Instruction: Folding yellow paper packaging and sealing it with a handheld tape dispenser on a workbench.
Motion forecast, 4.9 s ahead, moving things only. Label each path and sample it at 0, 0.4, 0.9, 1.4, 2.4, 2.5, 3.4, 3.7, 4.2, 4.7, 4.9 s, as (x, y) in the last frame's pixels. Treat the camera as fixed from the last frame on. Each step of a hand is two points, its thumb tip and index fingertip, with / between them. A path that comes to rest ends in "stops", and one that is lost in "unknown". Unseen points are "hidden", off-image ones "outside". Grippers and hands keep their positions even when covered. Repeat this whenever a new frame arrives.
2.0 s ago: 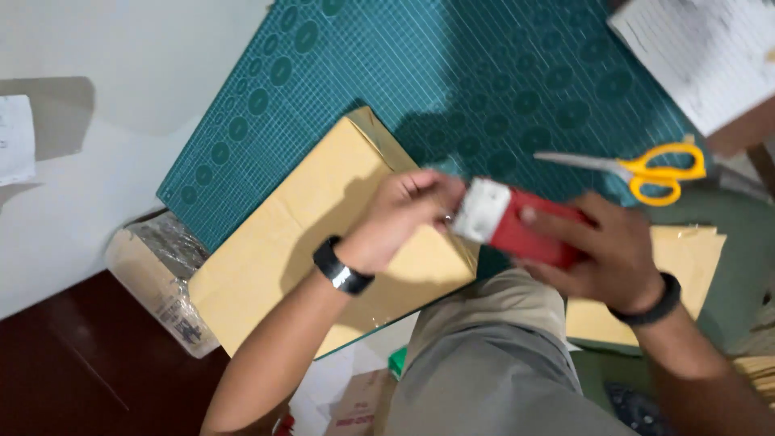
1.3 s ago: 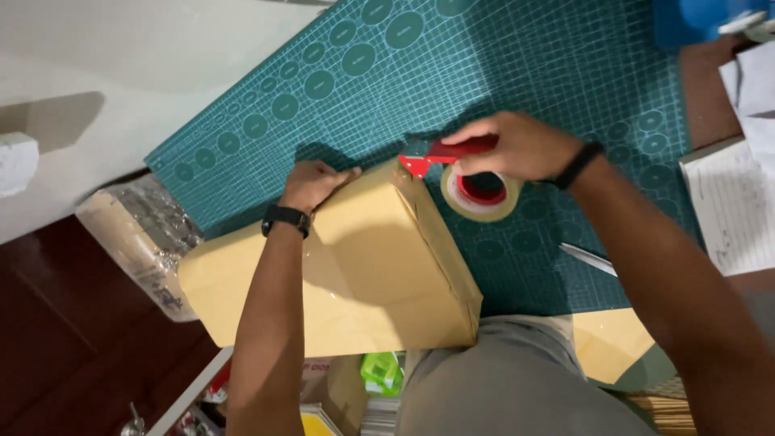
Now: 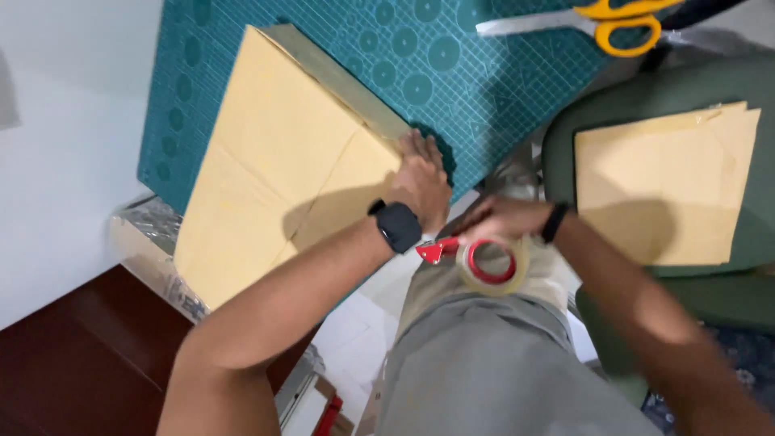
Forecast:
yellow paper-wrapped box: (291, 170) (267, 189) (267, 189) (267, 189) (262, 180) (268, 184) (274, 193) stops
red tape dispenser with tape roll: (478, 257) (501, 166) outside outside (492, 229) (491, 224) (434, 62) outside outside outside outside
left hand: (443, 204)/(433, 171) (439, 126)/(440, 107) outside (219, 21)/(218, 35) (411, 195)/(413, 184) (423, 202)/(410, 202) (277, 56)/(280, 51) (305, 107)/(322, 109) outside outside (191, 17)/(183, 35)
right hand: (457, 243)/(448, 232) (500, 203)/(499, 145) (303, 14)/outside outside (488, 229)/(474, 204) (478, 216)/(461, 206) (447, 75)/(447, 23) (397, 12)/outside (290, 0)/outside outside outside

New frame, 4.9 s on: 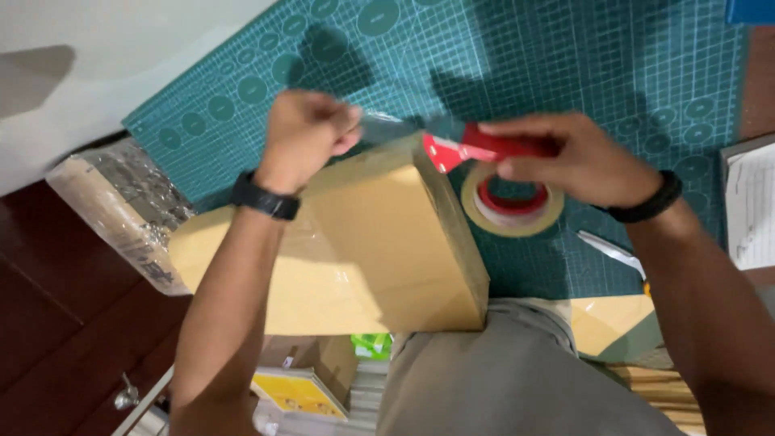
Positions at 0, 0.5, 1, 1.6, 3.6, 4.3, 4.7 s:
yellow paper-wrapped box: (339, 248) (339, 248) (364, 253) (343, 262) (351, 248) (298, 202) (309, 193)
red tape dispenser with tape roll: (499, 172) (486, 213) (513, 343) (487, 354) (576, 147) stops
left hand: (362, 111)/(353, 140) (379, 157)/(382, 125) (415, 179)/(377, 165) (502, 361)/(500, 331) (237, 289)/(245, 255) (195, 218)/(194, 183) (329, 343)/(319, 326)
right hand: (500, 173)/(478, 130) (493, 223)/(479, 187) (522, 361)/(515, 328) (483, 371)/(476, 342) (447, 204)/(426, 187) (362, 150)/(353, 136) (422, 316)/(442, 293)

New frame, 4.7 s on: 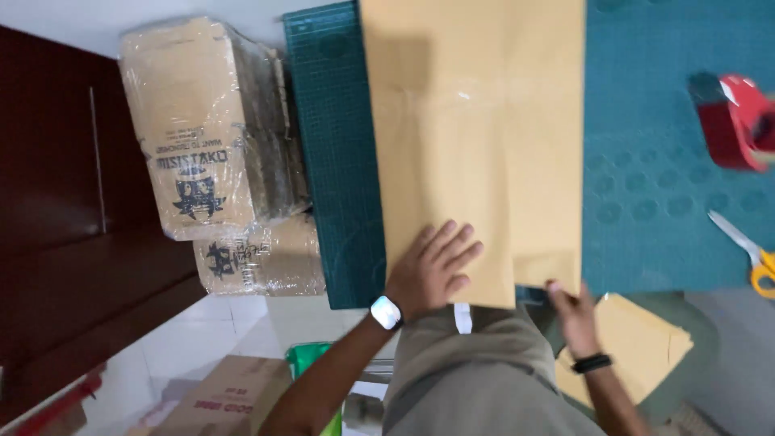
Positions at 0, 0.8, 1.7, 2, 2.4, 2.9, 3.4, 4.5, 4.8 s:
yellow paper-wrapped box: (478, 121) (478, 133) (476, 108) (488, 122) (509, 141) (515, 151) (503, 131) (498, 140) (503, 144)
left hand: (473, 281)/(485, 245) (511, 260)/(548, 220) (513, 260)/(550, 254) (530, 265)/(561, 257) (517, 271)/(540, 253) (511, 268)/(540, 263) (525, 261)/(559, 259) (472, 257)/(505, 262) (480, 258)/(517, 253)
right hand: (557, 280)/(571, 262) (539, 270)/(529, 267) (509, 243)/(513, 245) (522, 234)/(528, 248) (557, 263)/(598, 271) (544, 264)/(567, 251) (496, 250)/(495, 247) (490, 307)/(501, 297) (408, 285)/(419, 275)

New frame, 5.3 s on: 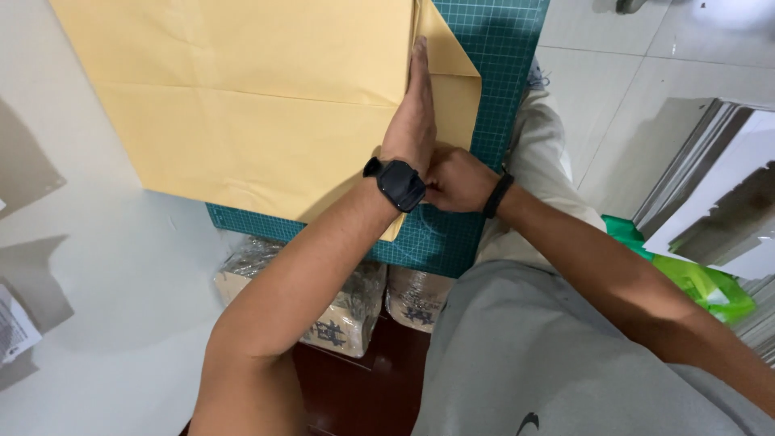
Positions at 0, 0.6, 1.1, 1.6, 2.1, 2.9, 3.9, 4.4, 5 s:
left hand: (418, 136)/(426, 78) (428, 170)/(448, 98) (411, 172)/(445, 102) (388, 158)/(444, 101) (387, 145)/(434, 92) (432, 137)/(443, 72) (450, 173)/(469, 101) (431, 216)/(472, 116) (419, 185)/(433, 124)
right hand: (405, 192)/(434, 194) (427, 168)/(438, 171) (427, 194)/(417, 194) (464, 185)/(439, 179) (455, 176)/(454, 172) (440, 178)/(460, 166) (415, 184)/(417, 194) (425, 190)/(420, 170) (426, 210)/(415, 164)

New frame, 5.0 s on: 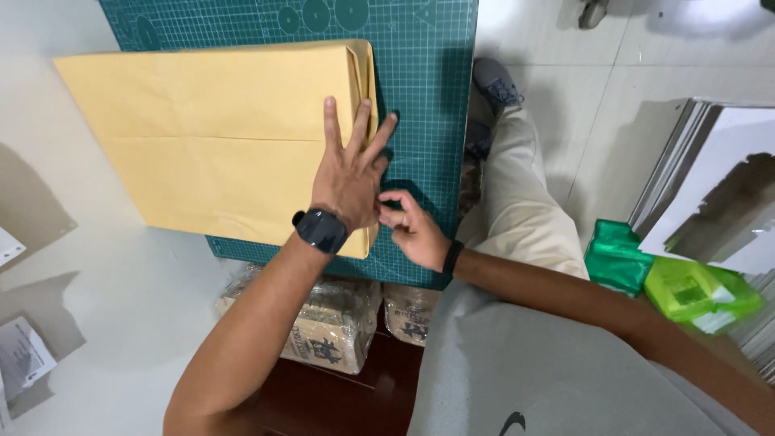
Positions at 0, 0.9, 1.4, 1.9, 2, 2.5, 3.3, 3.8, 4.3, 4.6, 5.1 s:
yellow paper-wrapped box: (230, 143) (203, 133) (197, 136) (209, 136) (214, 136) (193, 142) (232, 182) (247, 176) (246, 166) (249, 172) (246, 182)
red tape dispenser with tape roll: hidden hidden outside outside outside outside (421, 205) (409, 227) (407, 227) (404, 240) (399, 283)
left hand: (377, 210)/(385, 155) (365, 159)/(365, 144) (375, 167)/(371, 144) (393, 168)/(390, 156) (399, 182)/(403, 150) (375, 165)/(370, 137) (361, 151)/(364, 146) (361, 158)/(384, 135) (378, 166)/(392, 142) (379, 166)/(364, 159) (378, 158)/(359, 157)
right hand: (393, 231)/(377, 191) (394, 222)/(359, 209) outside outside outside outside/(349, 1) (423, 201)/(422, 166) (407, 228)/(403, 191) (405, 229)/(400, 193) (403, 242)/(400, 206) (396, 284)/(385, 254)

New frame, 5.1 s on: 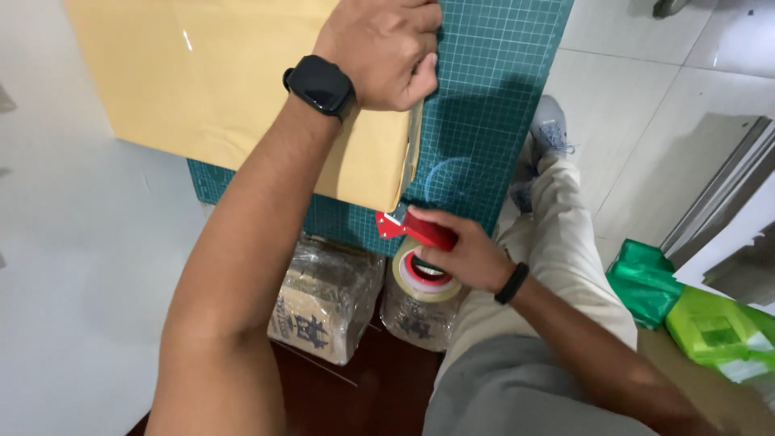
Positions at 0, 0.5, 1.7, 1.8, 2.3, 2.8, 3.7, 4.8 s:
yellow paper-wrapped box: (242, 61) (233, 69) outside outside outside (292, 140) stops
red tape dispenser with tape roll: (421, 248) (398, 254) outside outside outside (435, 260) (376, 215) outside
left hand: (434, 57)/(405, 57) (443, 56)/(429, 31) outside outside outside (288, 176)/(269, 137) (406, 200)/(406, 200) outside
right hand: (418, 249)/(409, 208) (402, 267)/(385, 229) outside outside outside (438, 253)/(449, 213) (382, 236)/(382, 223) outside

